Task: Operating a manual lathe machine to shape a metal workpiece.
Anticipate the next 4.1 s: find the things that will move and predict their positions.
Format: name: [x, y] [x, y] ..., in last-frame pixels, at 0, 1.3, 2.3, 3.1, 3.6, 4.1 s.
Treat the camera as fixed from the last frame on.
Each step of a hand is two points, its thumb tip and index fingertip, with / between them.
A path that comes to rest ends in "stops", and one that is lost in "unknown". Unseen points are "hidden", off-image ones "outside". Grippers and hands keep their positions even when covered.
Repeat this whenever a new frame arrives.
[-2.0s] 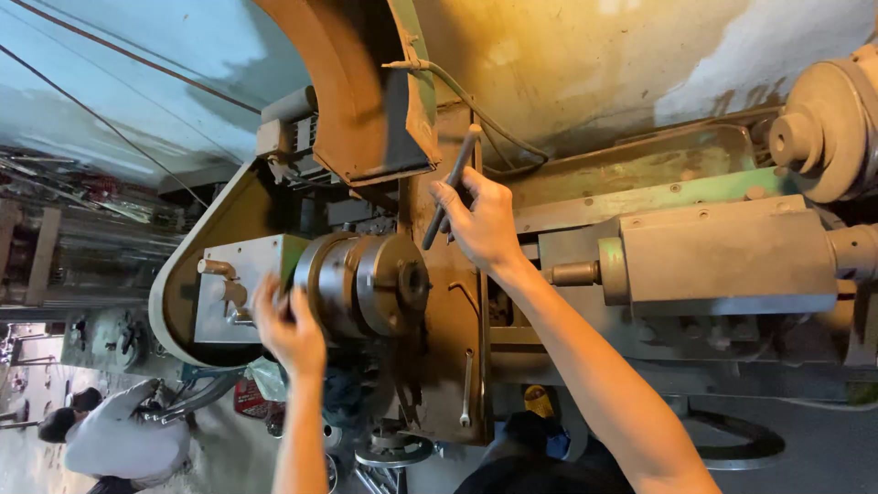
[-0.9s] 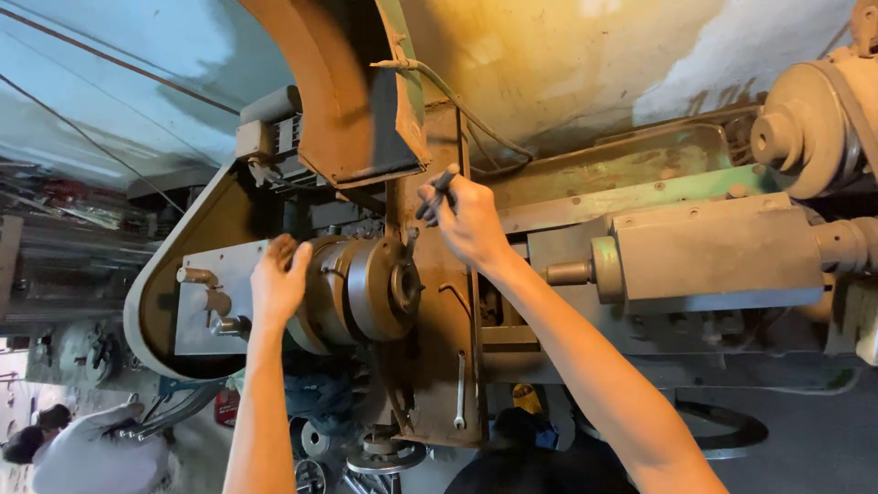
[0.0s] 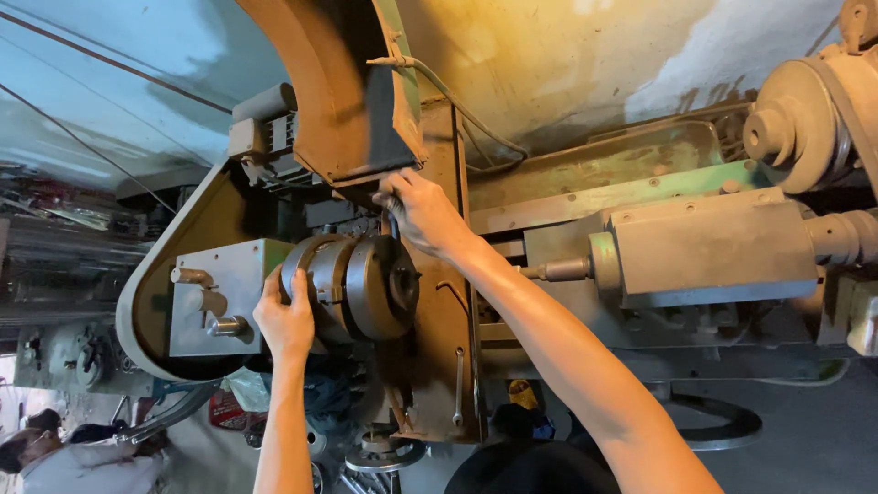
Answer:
dark steel rod: [390, 209] [403, 177] [459, 132] [475, 143] [408, 161] [420, 133]
round steel lathe chuck: [346, 288] [342, 266] [339, 254] [346, 255] [346, 260] [357, 251]
left hand: [299, 270]/[283, 265] [298, 217]/[292, 221] [293, 283]/[275, 275] [311, 204]/[300, 195] [309, 205]/[300, 212] [316, 195]/[308, 204]
right hand: [380, 197]/[384, 196] [386, 159]/[392, 181] [458, 104]/[447, 134] [460, 133]/[463, 146] [396, 147]/[402, 163] [405, 124]/[409, 140]

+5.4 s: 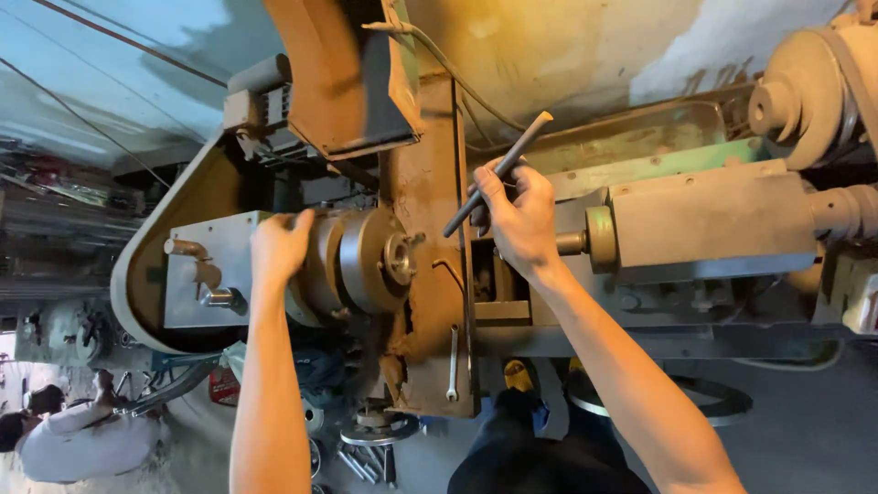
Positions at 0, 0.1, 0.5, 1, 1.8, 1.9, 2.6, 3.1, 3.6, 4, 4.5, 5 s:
dark steel rod: [498, 174] [506, 173] [510, 170] [470, 210] [437, 336] [414, 325] stops
round steel lathe chuck: [348, 263] [345, 259] [349, 271] [346, 261] [388, 226] [392, 221] [411, 223] [477, 205] [411, 215] [389, 210] [388, 215] [383, 232]
left hand: [310, 214]/[298, 224] [297, 224]/[283, 226] [361, 357]/[341, 344] [325, 198]/[317, 205] [331, 166]/[320, 170] [331, 167]/[319, 172] [338, 174]/[337, 189] [378, 153]/[372, 162] [329, 169]/[324, 166] [316, 184]/[299, 166] [320, 219]/[294, 200] [323, 248]/[282, 228]
right hand: [478, 167]/[475, 183] [486, 168]/[482, 186] [482, 176]/[479, 190] [452, 233]/[446, 231] [459, 319]/[457, 301] [442, 339]/[443, 305] [455, 251]/[462, 241] [515, 242]/[524, 238] [484, 253]/[492, 246] [435, 240]/[444, 231] [442, 248]/[448, 242] [451, 254]/[456, 248]

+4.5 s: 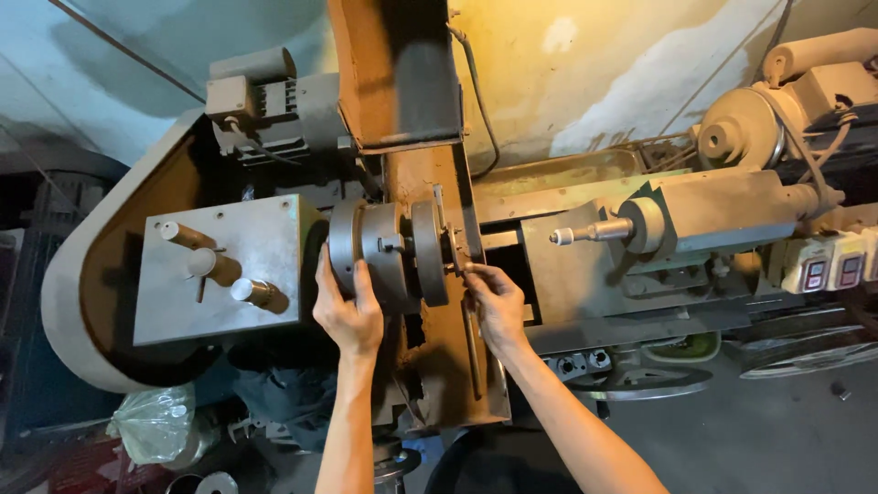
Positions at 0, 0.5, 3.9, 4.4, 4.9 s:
round steel lathe chuck: [387, 255] [386, 273] [360, 269] stops
large spoked handwheel: [723, 340] [723, 340] [723, 340] [723, 340] [695, 308]
left hand: [359, 258]/[326, 244] [365, 289]/[322, 274] unknown

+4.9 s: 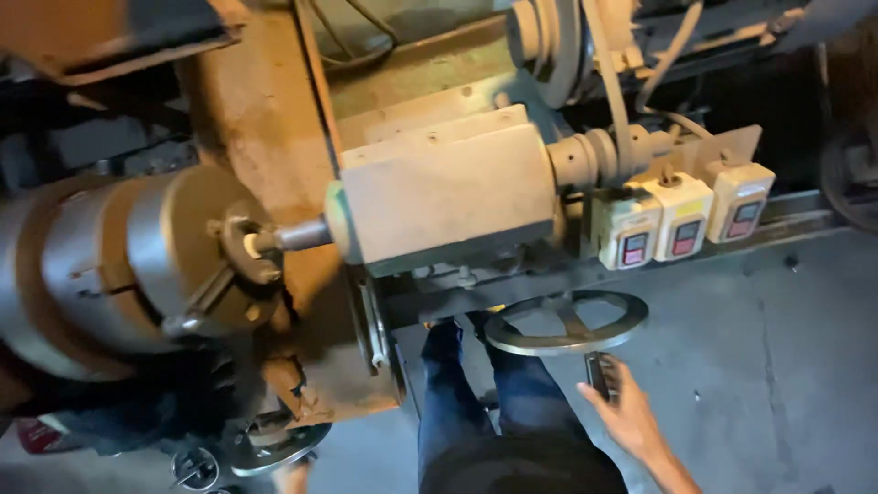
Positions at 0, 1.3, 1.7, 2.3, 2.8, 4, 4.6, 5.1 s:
dark steel rod: [368, 318] hidden [461, 293] [574, 206] [519, 112] hidden hidden [583, 49]
round steel lathe chuck: [130, 268] [299, 120] [251, 198] [190, 177] [191, 230] [90, 198] stops
small chrome handwheel: hidden hidden hidden [164, 490] [164, 490] [260, 376] [276, 375] [254, 385]
large spoked handwheel: [567, 322] hidden hidden [560, 351] stops
right hand: [584, 387]/[602, 360] [440, 200]/[419, 222] [451, 305]/[444, 293] [503, 193]/[496, 201] [476, 95]/[486, 94] unknown

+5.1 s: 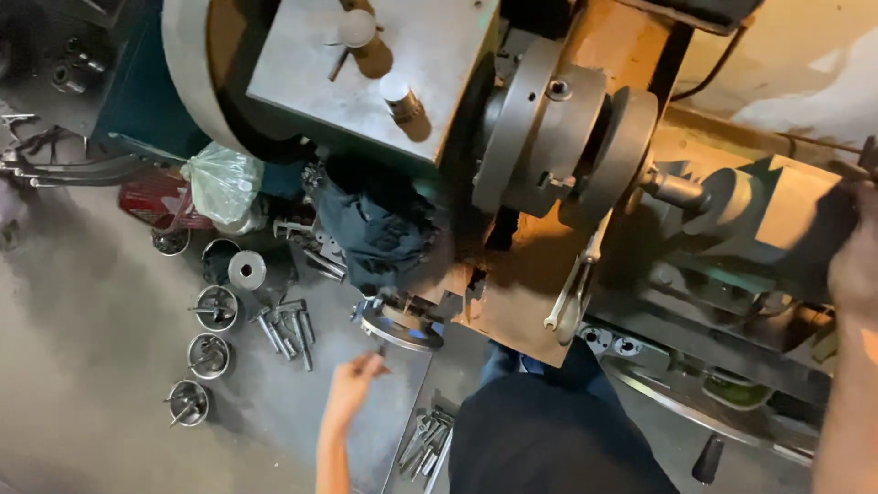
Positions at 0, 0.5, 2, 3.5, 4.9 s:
dark steel rod: [868, 158] outside [833, 187] outside [871, 188]
round steel lathe chuck: [565, 137] [565, 137] [521, 177] [579, 158] [511, 154]
small chrome handwheel: [402, 328] [464, 370] [464, 370] [416, 348] [473, 421]
left hand: [378, 359]/[384, 363] [488, 222]/[496, 192] [501, 164]/[476, 139] [376, 368]/[372, 357] [566, 140]/[557, 102]
right hand: [861, 183]/[845, 171] [855, 142]/[865, 137] [807, 164]/[812, 168] outside/[864, 167] [849, 166]/[847, 163]

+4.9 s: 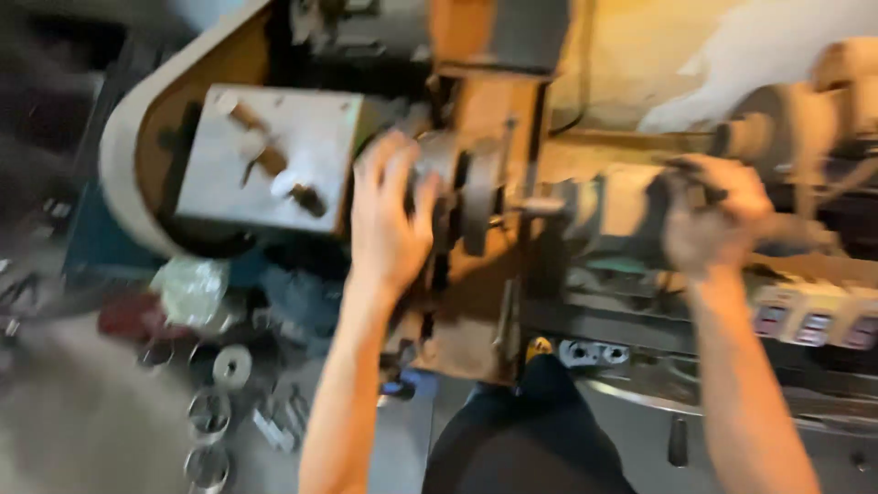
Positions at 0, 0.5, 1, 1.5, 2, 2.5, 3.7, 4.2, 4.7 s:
dark steel rod: [697, 181] [657, 200] [651, 204] [686, 153] [492, 144] [491, 138] [621, 133] [626, 129] [623, 123]
round steel lathe chuck: [446, 192] [410, 230] [420, 235] [415, 226] [416, 236] [416, 231] [423, 226] stops
left hand: [431, 178]/[417, 151] [389, 191]/[367, 187] [396, 193]/[373, 180] [392, 253]/[347, 240] [396, 167]/[381, 182] [400, 156]/[380, 179] [411, 161]/[377, 156] [381, 368]/[371, 368] [310, 409]/[300, 391]
right hand: [676, 166]/[676, 165] [634, 184]/[632, 184] [626, 189]/[629, 192] [688, 137]/[652, 150] [484, 139]/[486, 162] [480, 136]/[485, 156] [617, 148]/[626, 156] stops

